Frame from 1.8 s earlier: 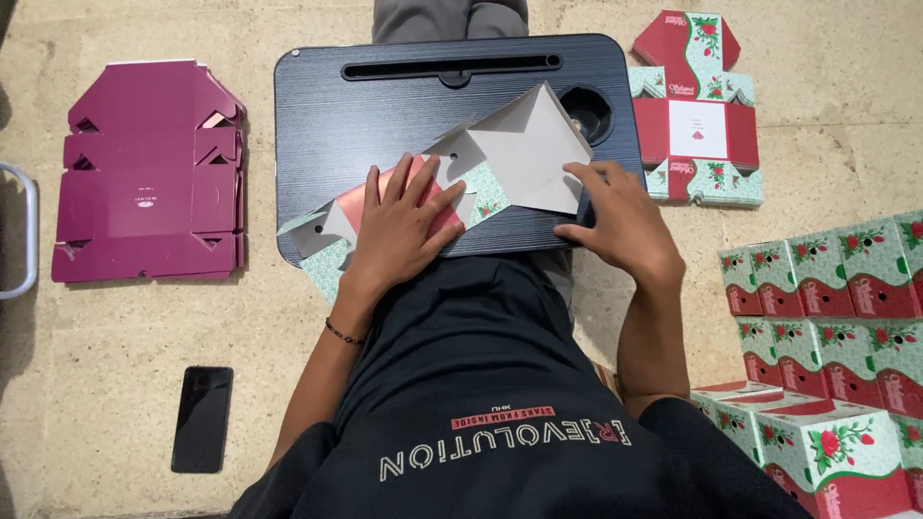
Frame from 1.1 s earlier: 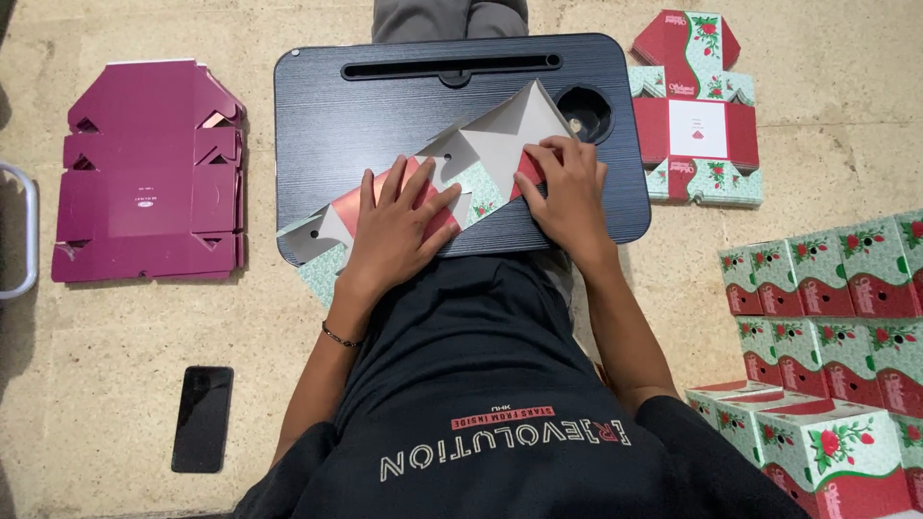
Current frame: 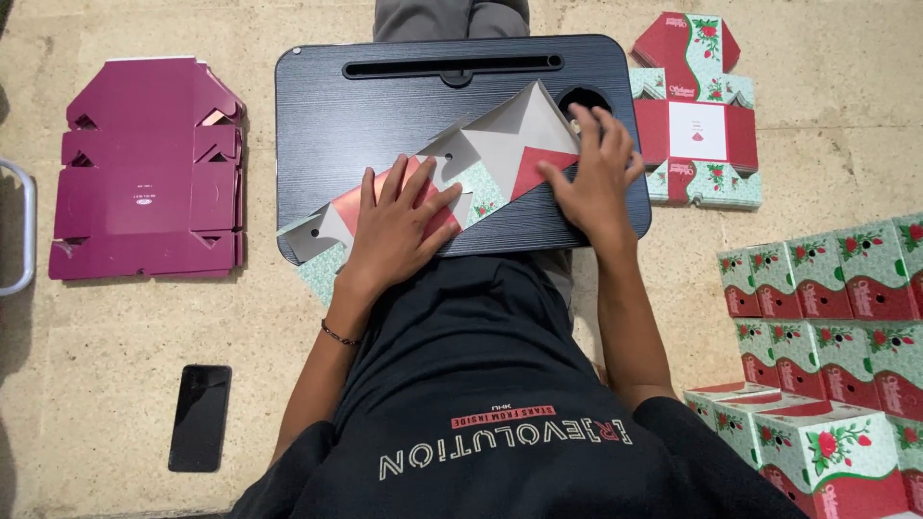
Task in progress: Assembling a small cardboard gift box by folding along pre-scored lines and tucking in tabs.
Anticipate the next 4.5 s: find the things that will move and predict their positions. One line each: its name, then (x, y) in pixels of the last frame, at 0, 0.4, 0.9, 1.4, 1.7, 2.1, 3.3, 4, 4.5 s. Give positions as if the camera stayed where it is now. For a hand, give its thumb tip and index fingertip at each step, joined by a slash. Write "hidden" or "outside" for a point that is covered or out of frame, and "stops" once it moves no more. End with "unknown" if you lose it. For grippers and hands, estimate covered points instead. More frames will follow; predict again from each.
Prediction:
red and green floral gift box: (450, 183) (451, 182) (452, 182) (450, 183) (450, 183) (452, 180) (446, 151) (467, 166) (459, 171)
left hand: (456, 223)/(460, 187) (456, 223)/(460, 187) (457, 223)/(459, 188) (457, 222)/(459, 189) (457, 221)/(458, 189) (455, 218)/(456, 188) (382, 176)/(383, 174) (412, 188)/(413, 191) (437, 202)/(440, 205)
right hand: (537, 166)/(573, 107) (523, 175)/(557, 115) (553, 156)/(594, 104) (549, 164)/(589, 105) (531, 176)/(567, 114) (535, 166)/(557, 133) (465, 169)/(466, 166) (441, 183)/(441, 191) (486, 191)/(486, 167)

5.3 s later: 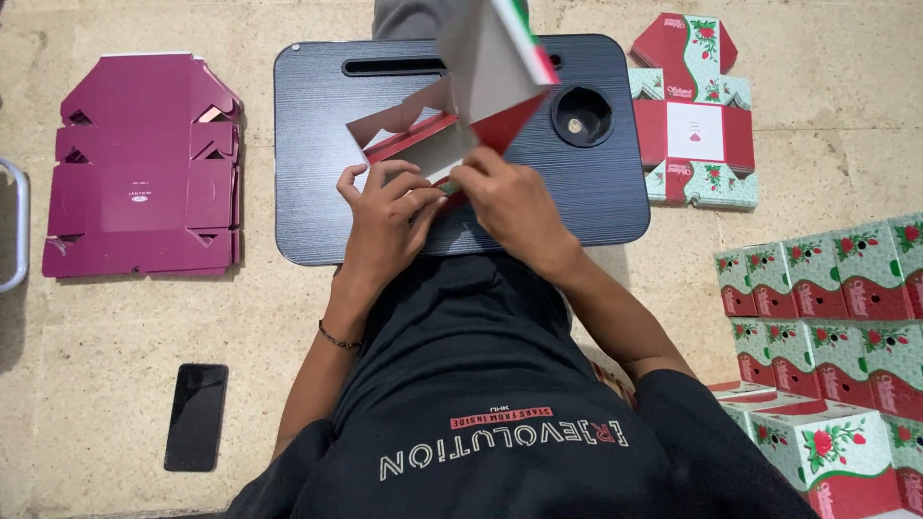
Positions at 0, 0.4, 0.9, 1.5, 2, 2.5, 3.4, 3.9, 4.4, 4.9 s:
red and green floral gift box: (440, 137) (430, 130) (458, 123) (467, 129) (450, 123) (449, 124) (455, 124) (461, 124) (457, 147) (459, 149)
left hand: (439, 200)/(444, 195) (416, 196)/(419, 187) (430, 199)/(444, 172) (431, 179)/(426, 172) (418, 166)/(414, 167) (449, 183)/(453, 182) (446, 174)/(446, 176) (398, 155)/(390, 140) (396, 146)/(394, 137) (392, 145)/(394, 142)
right hand: (465, 178)/(458, 179) (462, 176)/(470, 165) (455, 200)/(470, 172) (471, 207)/(482, 184) (463, 173)/(456, 171) (453, 176)/(457, 177) (479, 170)/(474, 163) (457, 201)/(466, 185) (513, 141)/(518, 131) (515, 155)/(514, 155)

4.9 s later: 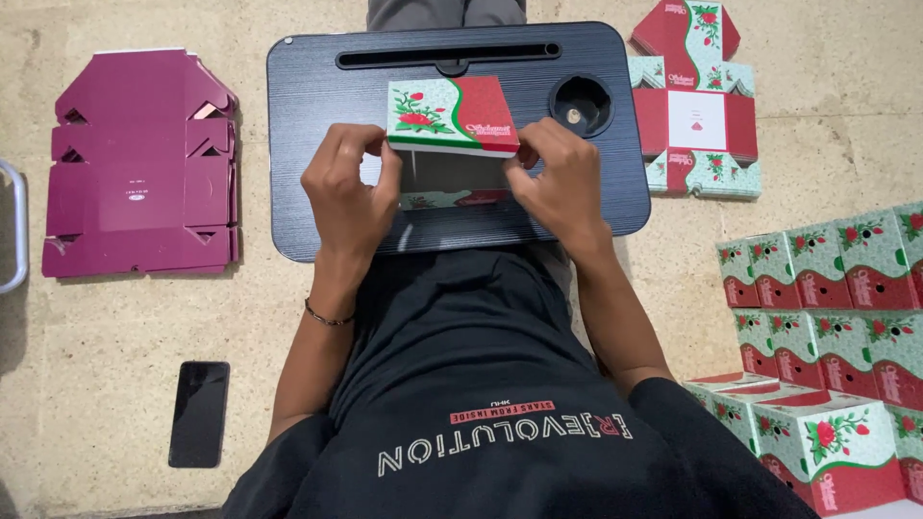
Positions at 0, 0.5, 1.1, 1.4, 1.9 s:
left hand: (384, 141)/(387, 138) (384, 154)/(386, 150) (392, 166)/(394, 153) (401, 174)/(404, 164) (411, 177)/(407, 172)
right hand: (510, 149)/(509, 149) (504, 161)/(507, 161) (507, 179)/(506, 157) (506, 177)/(504, 167) (508, 180)/(511, 173)

